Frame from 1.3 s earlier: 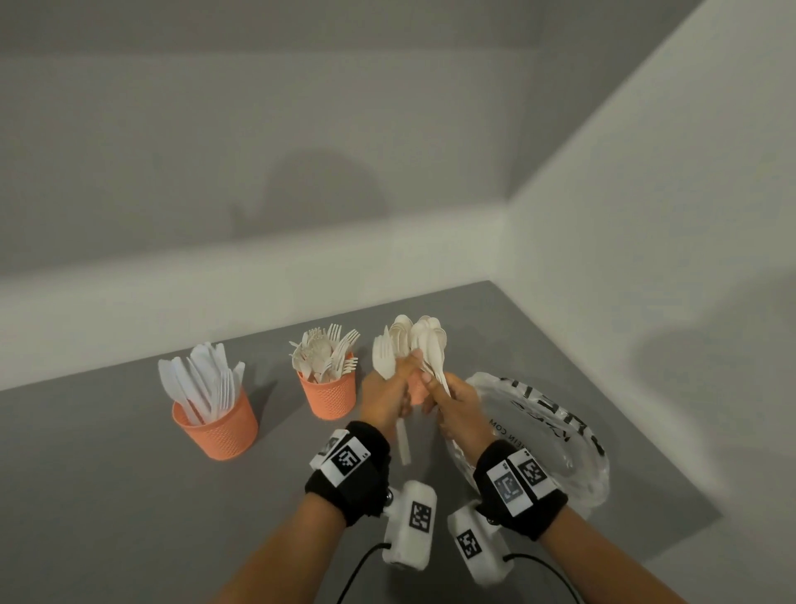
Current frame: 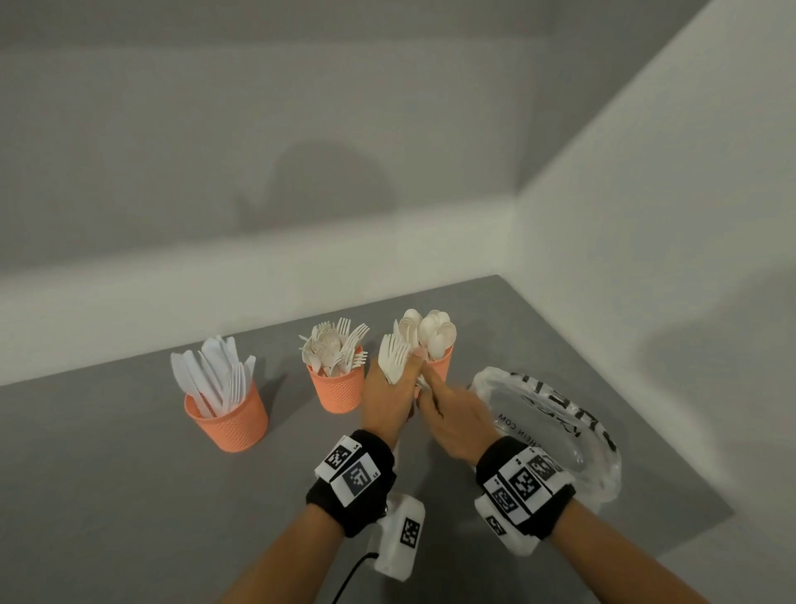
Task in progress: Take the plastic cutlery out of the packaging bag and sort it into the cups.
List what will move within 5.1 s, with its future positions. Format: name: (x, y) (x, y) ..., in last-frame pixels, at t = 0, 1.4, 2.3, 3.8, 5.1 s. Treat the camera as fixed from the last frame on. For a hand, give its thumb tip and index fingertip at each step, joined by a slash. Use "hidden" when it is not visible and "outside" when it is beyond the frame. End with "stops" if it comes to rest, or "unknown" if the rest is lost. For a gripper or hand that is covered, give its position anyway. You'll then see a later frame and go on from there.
clear plastic bag with black lettering: (553, 433) (553, 433) (553, 433) (522, 453) (547, 449)
small bunch of white plastic forks: (394, 371) (326, 308) hidden hidden hidden
small bunch of white plastic spoons: (423, 380) (429, 313) hidden hidden hidden
left hand: (416, 352)/(415, 359) (332, 285)/(340, 299) (377, 346)/(345, 316) (463, 426)/(472, 385) (503, 398)/(503, 379)
right hand: (420, 383)/(409, 351) (433, 305)/(422, 300) (395, 340)/(413, 314) (500, 462)/(503, 462) (574, 320)/(578, 340)

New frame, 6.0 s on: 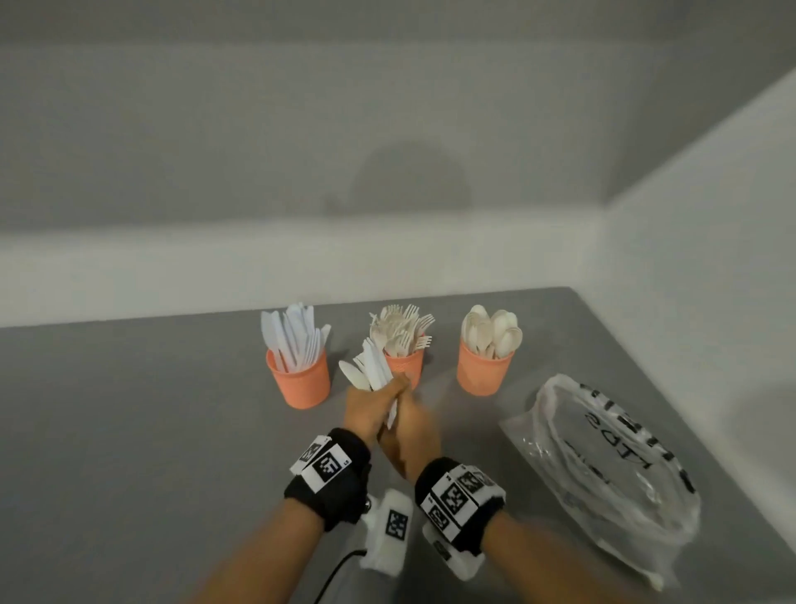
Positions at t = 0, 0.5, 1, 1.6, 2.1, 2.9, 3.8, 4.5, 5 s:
bunch of white plastic cutlery, mostly knives: (382, 380) (389, 386) (398, 382) (406, 390) (390, 386) (358, 378) (279, 355) (293, 336) (299, 337)
left hand: (411, 372)/(406, 369) (399, 343)/(418, 366) (397, 372)/(386, 389) (350, 364)/(359, 365) (368, 368)/(375, 379) (344, 355)/(349, 362) (297, 322)/(293, 346) (304, 317)/(294, 307) (298, 316)/(296, 308)
right hand: (384, 405)/(387, 393) (362, 391)/(359, 410) (380, 399)/(388, 393) (400, 385)/(394, 387) (383, 379)/(376, 381) (352, 372)/(344, 370) (369, 365)/(353, 368) (379, 352)/(368, 368) (379, 360)/(369, 369)

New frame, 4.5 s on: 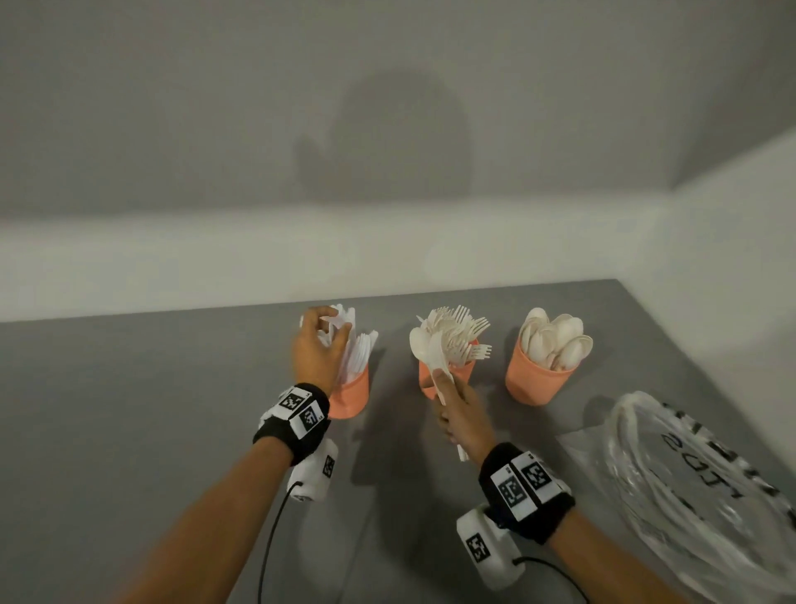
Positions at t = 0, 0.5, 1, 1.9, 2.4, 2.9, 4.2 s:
white plastic spoon: (437, 369) (438, 378) (470, 355) (618, 296) (579, 326) hidden hidden
white plastic fork: hidden hidden (455, 357) (485, 290) (480, 324) hidden hidden
left hand: (347, 324)/(336, 314) (343, 326)/(334, 312) (456, 346)/(442, 335) (469, 259)/(480, 238) (463, 311)/(477, 286) (468, 326)/(463, 311) (488, 328)/(442, 308)
right hand: (438, 368)/(427, 388) (439, 378)/(429, 389) (478, 369)/(462, 384) (608, 303)/(614, 279) (571, 321)/(574, 300) (545, 322)/(537, 299) (522, 328)/(535, 301)

